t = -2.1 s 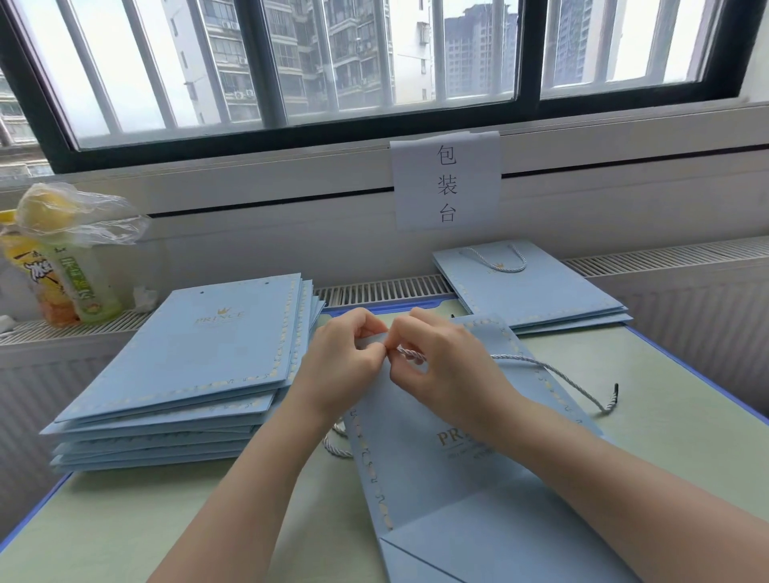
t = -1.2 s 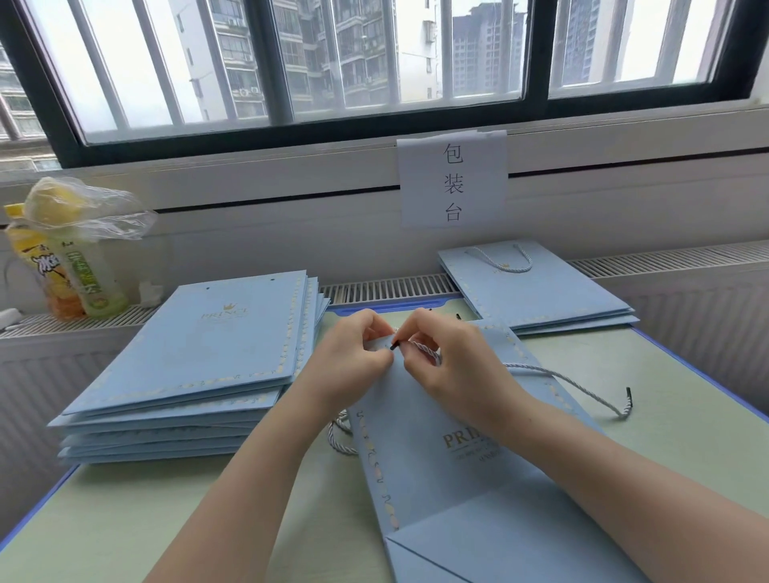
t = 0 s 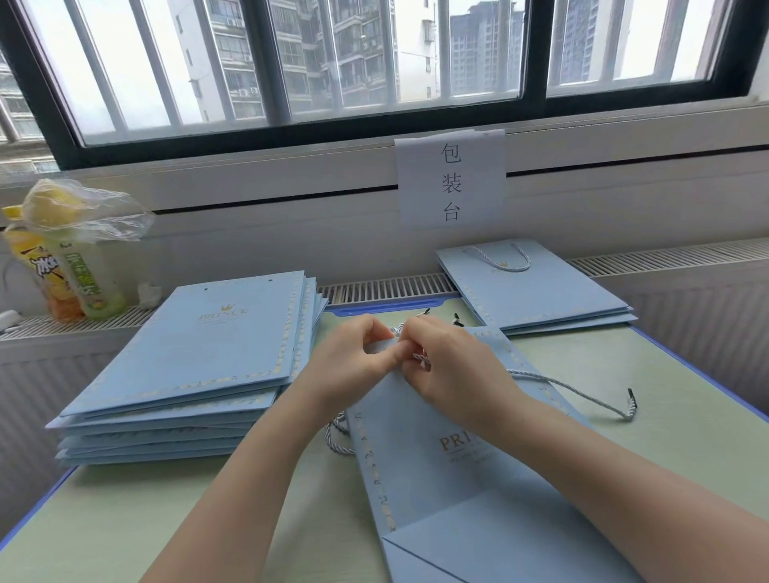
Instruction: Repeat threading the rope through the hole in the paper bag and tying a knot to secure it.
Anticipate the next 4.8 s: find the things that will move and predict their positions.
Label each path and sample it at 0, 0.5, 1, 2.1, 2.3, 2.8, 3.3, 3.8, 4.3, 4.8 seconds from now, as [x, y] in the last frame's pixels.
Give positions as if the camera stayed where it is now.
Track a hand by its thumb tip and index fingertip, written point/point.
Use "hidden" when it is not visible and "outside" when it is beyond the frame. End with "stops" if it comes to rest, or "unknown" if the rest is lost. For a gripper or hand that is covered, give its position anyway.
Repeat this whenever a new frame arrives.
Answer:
light blue paper bag: [483, 474] [484, 475] [482, 477] [481, 481] [483, 480] [481, 482] [478, 483] [483, 475] [494, 481] [497, 488]
silver twisted rope with black tips: [535, 376] [532, 382] [530, 384] [536, 397] [538, 397] [537, 397] [539, 400] [547, 393] [418, 326] [423, 311]
left hand: [415, 339]/[399, 342] [397, 350]/[398, 342] [389, 362]/[402, 348] [383, 366]/[400, 353] [388, 363]/[399, 350] [386, 364]/[403, 357] [382, 366]/[399, 353] [382, 348]/[402, 348] [387, 349]/[398, 350] [404, 342]/[427, 341]
right hand: [402, 354]/[410, 355] [401, 351]/[392, 343] [398, 351]/[390, 351] [398, 352]/[388, 353] [399, 351]/[389, 353] [400, 352]/[390, 353] [397, 352]/[388, 355] [393, 356]/[392, 346] [425, 296]/[418, 301] [440, 294]/[428, 292]

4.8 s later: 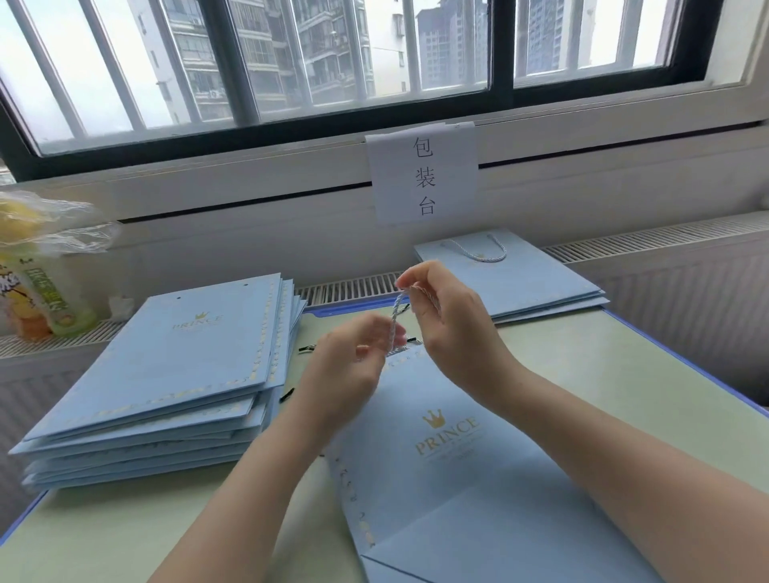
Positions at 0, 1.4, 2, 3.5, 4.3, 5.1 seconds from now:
light blue paper bag: [478, 477] [477, 479] [477, 478] [475, 481] [472, 478] [458, 490]
silver twisted rope with black tips: [398, 307] [444, 380] [419, 390] [430, 414] [422, 420] [406, 452]
left hand: [381, 339]/[403, 336] [404, 356]/[405, 337] [407, 360]/[413, 364] [381, 357]/[386, 353] [392, 332]/[378, 349] [390, 350]/[390, 363]
right hand: [414, 289]/[401, 287] [412, 311]/[411, 305] [372, 324]/[363, 329] [420, 300]/[406, 310] [383, 316]/[387, 314] [377, 335]/[393, 335]

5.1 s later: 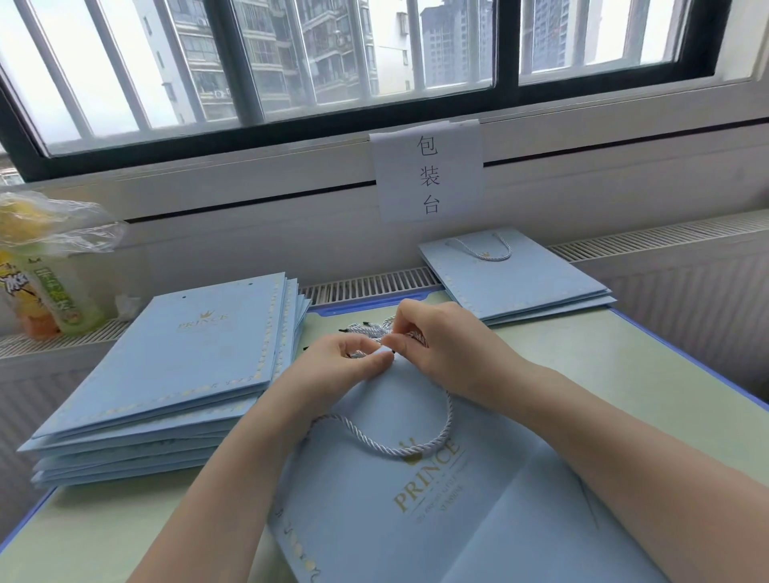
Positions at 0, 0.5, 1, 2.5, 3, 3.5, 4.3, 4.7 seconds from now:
silver twisted rope with black tips: [411, 452] [409, 454] [409, 457] [408, 458] [408, 460] [408, 461] [410, 486] [408, 487]
left hand: [394, 350]/[394, 362] [388, 359]/[384, 372] [380, 367]/[384, 379] [394, 371]/[380, 374] [387, 377]/[386, 387] [381, 368]/[378, 381] [370, 362]/[372, 381] [375, 356]/[380, 369]
right hand: [381, 335]/[398, 335] [374, 344]/[395, 340] [372, 350]/[385, 351] [380, 348]/[388, 347] [375, 352]/[391, 353] [370, 364]/[390, 360] [362, 357]/[379, 360] [382, 365]/[378, 362]

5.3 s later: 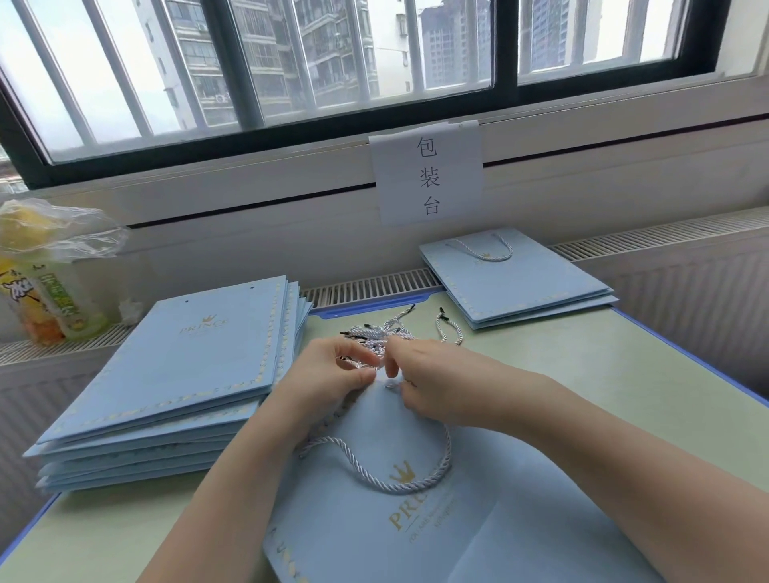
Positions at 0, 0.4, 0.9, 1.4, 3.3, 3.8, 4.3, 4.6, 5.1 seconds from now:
light blue paper bag: [457, 500] [456, 496] [465, 476] [494, 424] [288, 301] [394, 254] [450, 232] [510, 266] [505, 266]
silver twisted rope with black tips: [406, 488] [396, 477] [413, 446] [432, 378] [294, 243] [400, 218] [443, 200] [488, 245] [487, 249]
left hand: [374, 372]/[381, 365] [372, 364]/[378, 360] [376, 343]/[383, 334] [443, 353]/[424, 391] unknown
right hand: [405, 377]/[396, 369] [386, 354]/[382, 357] [410, 319]/[428, 338] [494, 267]/[496, 283] [417, 304]/[389, 306] [494, 246]/[461, 269] [477, 286]/[474, 291] [519, 302]/[517, 293] [518, 302]/[514, 293]

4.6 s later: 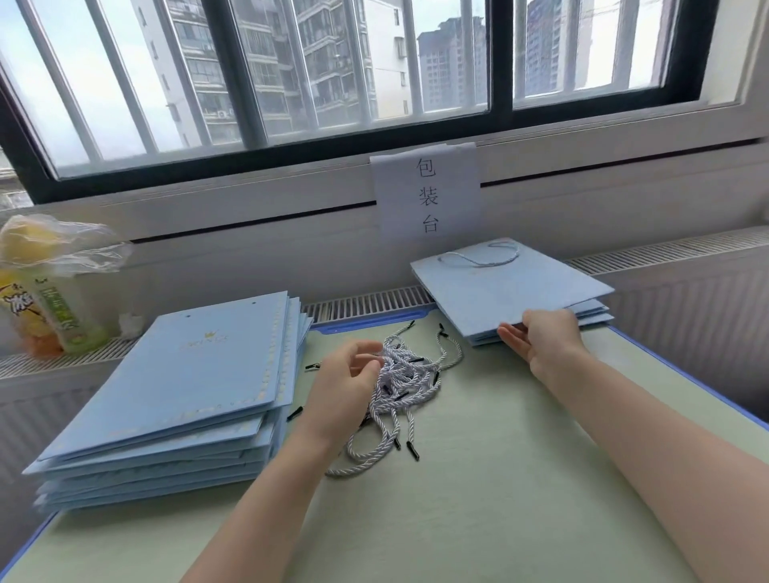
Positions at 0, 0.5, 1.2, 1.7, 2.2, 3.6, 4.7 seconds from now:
light blue paper bag: [185, 364] [185, 364] [185, 364] [192, 375] [311, 362] [512, 472] [503, 466]
silver twisted rope with black tips: hidden hidden hidden [397, 321] [403, 349] [537, 379] [537, 387]
left hand: [374, 355]/[387, 343] [380, 362]/[395, 354] [291, 369]/[263, 369] [264, 365]/[267, 370] [400, 387]/[414, 382] [376, 357]/[381, 353] [384, 362]/[394, 343]
right hand: [517, 321]/[515, 311] [516, 320]/[512, 311] [389, 398]/[391, 387] [405, 321]/[408, 337] [393, 372]/[400, 374] [388, 320]/[399, 339] [394, 351]/[396, 354]

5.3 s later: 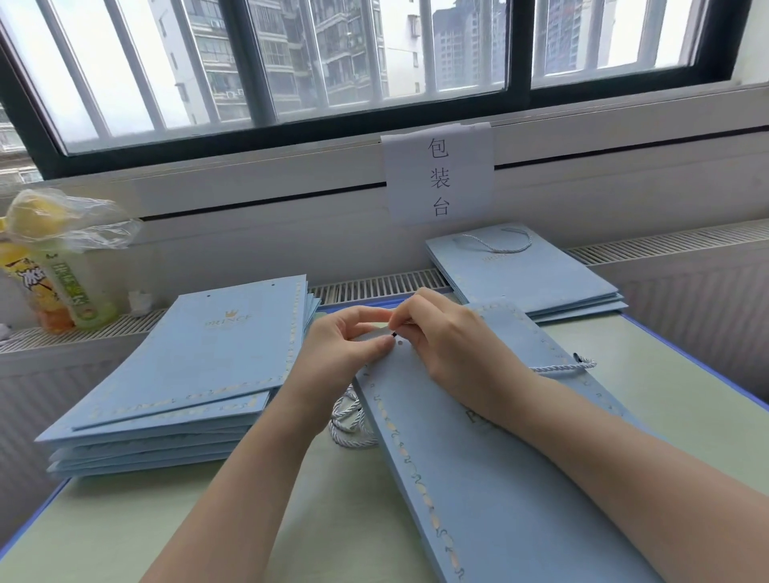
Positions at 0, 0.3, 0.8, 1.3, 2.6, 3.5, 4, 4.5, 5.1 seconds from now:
silver twisted rope with black tips: [547, 369] [551, 368] [551, 369] [546, 371] [574, 379] [568, 382] [574, 379] [582, 377] [397, 319]
left hand: [393, 340]/[402, 319] [387, 335]/[397, 318] [386, 332]/[404, 323] [378, 331]/[399, 316] [374, 332]/[393, 318] [374, 300]/[380, 348] [373, 304]/[360, 355] [372, 310]/[343, 357] [384, 305]/[393, 320]
right hand: [399, 322]/[397, 325] [394, 329]/[401, 331] [385, 343]/[397, 342] [380, 329]/[390, 335] [393, 339]/[398, 346] [386, 324]/[381, 318] [388, 321]/[384, 320] [386, 347]/[399, 344] [395, 306]/[395, 305]

